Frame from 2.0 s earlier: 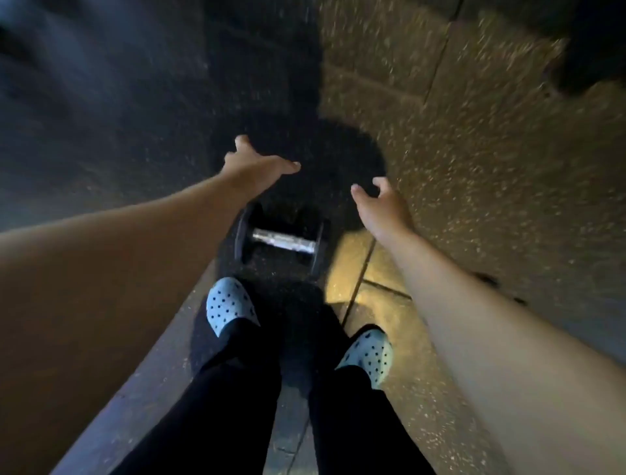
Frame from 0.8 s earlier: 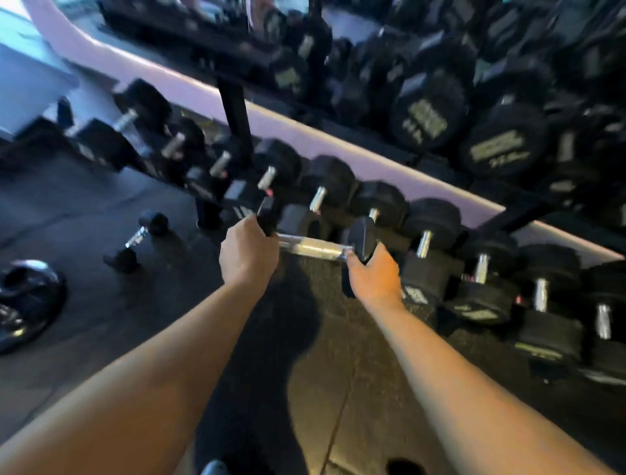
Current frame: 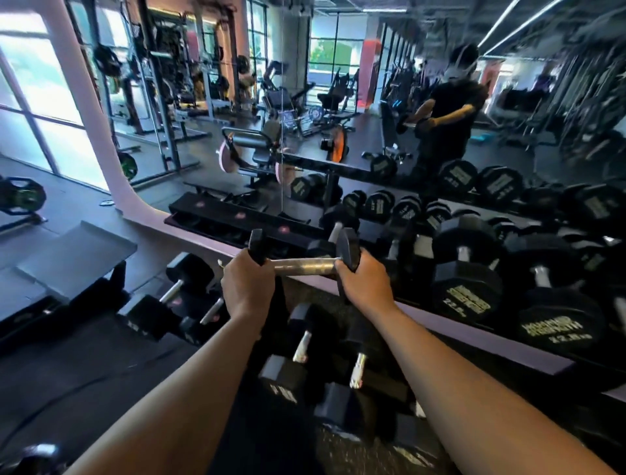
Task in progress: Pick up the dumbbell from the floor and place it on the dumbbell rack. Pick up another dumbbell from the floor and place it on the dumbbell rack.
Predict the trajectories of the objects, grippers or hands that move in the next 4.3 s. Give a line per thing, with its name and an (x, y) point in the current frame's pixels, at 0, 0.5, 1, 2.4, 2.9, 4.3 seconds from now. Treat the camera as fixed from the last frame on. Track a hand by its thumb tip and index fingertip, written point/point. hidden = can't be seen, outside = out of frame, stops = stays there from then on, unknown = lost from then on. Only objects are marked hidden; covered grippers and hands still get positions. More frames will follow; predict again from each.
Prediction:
small black dumbbell with chrome handle: (303, 266) (258, 190) (213, 171) (198, 192) stops
left hand: (265, 258)/(261, 263) (229, 186)/(226, 190) (194, 171)/(190, 172) (186, 190)/(167, 194) (244, 162)/(236, 162) outside
right hand: (338, 258)/(342, 257) (279, 181)/(284, 181) (229, 165)/(233, 164) (211, 180)/(214, 180) (284, 162)/(287, 165) unknown

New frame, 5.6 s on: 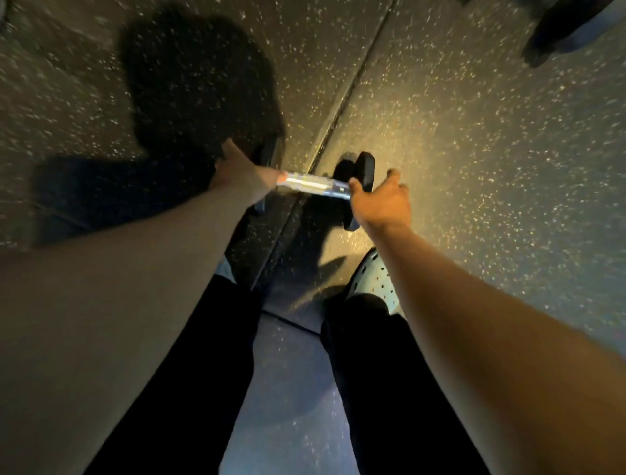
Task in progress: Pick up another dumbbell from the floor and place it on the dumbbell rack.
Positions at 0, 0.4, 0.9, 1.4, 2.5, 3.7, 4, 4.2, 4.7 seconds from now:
small black dumbbell with chrome handle: (313, 185) (315, 187) outside hidden hidden hidden hidden hidden hidden
left hand: (285, 172)/(228, 141) (276, 170)/(269, 168) unknown
right hand: (351, 181)/(387, 173) (348, 188)/(353, 184) unknown

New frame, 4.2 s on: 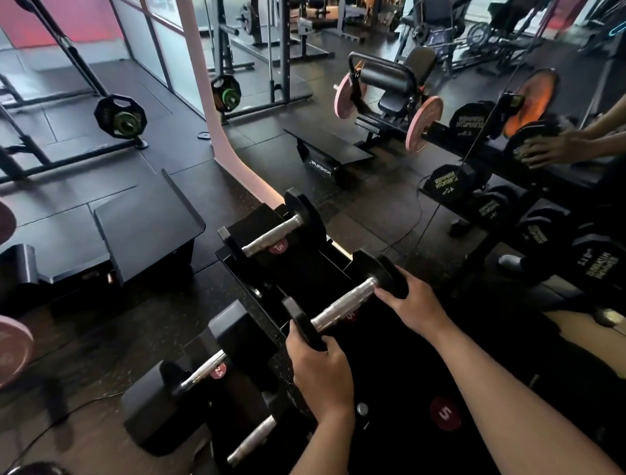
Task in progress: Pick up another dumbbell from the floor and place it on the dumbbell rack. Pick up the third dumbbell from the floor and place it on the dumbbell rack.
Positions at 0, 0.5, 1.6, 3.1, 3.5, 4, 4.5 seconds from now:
left hand: (324, 334)/(298, 317) (341, 325)/(281, 308) unknown
right hand: (375, 292)/(375, 277) (389, 285)/(393, 264) unknown

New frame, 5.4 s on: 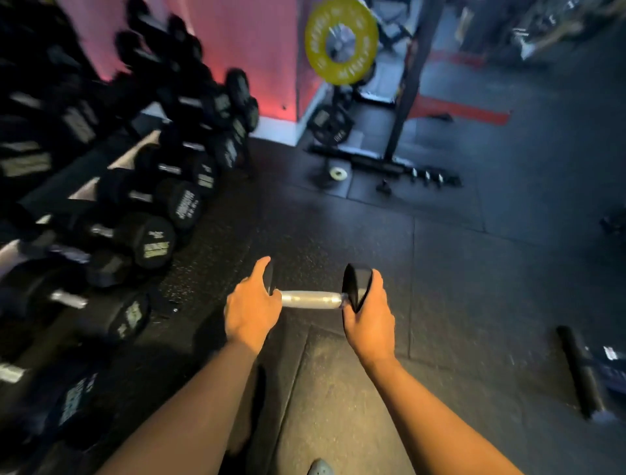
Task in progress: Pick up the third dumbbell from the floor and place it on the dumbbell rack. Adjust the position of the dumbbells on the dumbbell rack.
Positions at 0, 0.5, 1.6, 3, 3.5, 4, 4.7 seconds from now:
thicker black dumbbell with chrome handle: (311, 300) outside hidden hidden hidden hidden hidden
left hand: (277, 289)/(266, 255) outside unknown
right hand: (344, 300)/(373, 271) outside unknown

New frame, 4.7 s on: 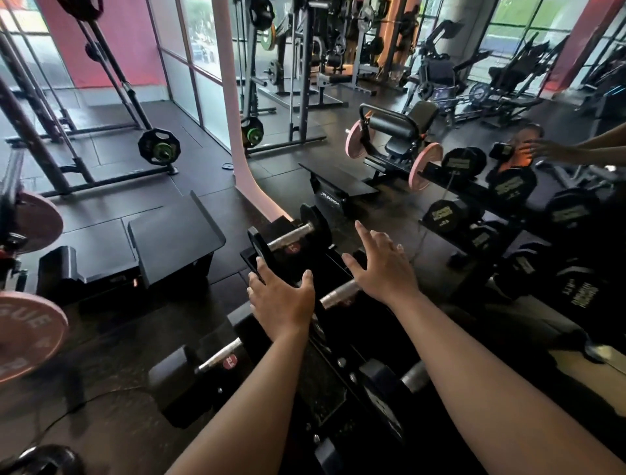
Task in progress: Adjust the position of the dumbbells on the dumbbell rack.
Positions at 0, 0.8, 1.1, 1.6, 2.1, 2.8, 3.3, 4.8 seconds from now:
small black dumbbell with chrome handle: (338, 295) (338, 295) (338, 295) (338, 295) (338, 295) (344, 292) (345, 291) (351, 296)
thicker black dumbbell with chrome handle: (416, 378) (416, 378) (416, 378) (416, 378) (416, 378) (416, 378) (416, 378) (432, 371)
left hand: (304, 268)/(255, 258) (269, 240)/(257, 221) (267, 244)/(256, 227) (273, 241)/(250, 230) (303, 250)/(254, 248) (321, 302)/(304, 283) (321, 303)/(302, 285) (410, 385)/(387, 364)
right hand: (343, 253)/(357, 220) (314, 227)/(320, 209) (310, 226)/(314, 209) (311, 225)/(319, 206) (354, 245)/(365, 224) (375, 277)/(367, 245) (368, 275)/(363, 244) (461, 348)/(457, 304)

